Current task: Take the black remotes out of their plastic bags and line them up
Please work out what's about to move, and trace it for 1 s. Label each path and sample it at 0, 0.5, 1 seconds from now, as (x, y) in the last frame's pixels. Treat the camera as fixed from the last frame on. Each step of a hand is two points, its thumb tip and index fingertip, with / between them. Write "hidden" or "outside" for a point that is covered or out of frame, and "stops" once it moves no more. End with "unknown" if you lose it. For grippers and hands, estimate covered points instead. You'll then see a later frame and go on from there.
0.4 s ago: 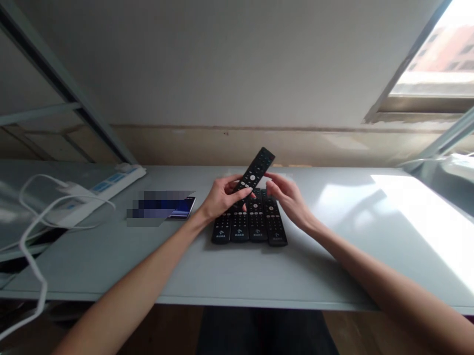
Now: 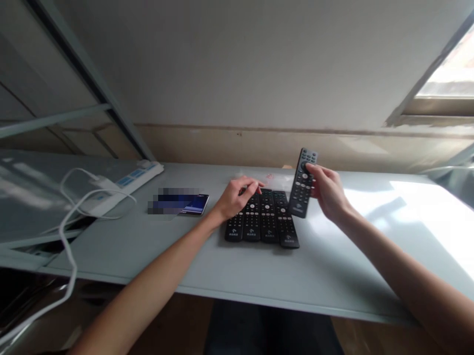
black remote control: (303, 182) (303, 224) (299, 220)
left hand: (261, 186)/(266, 193) (261, 203)/(270, 204) (260, 202)/(267, 204)
right hand: (301, 169)/(302, 180) (290, 202)/(316, 213) (288, 200)/(314, 212)

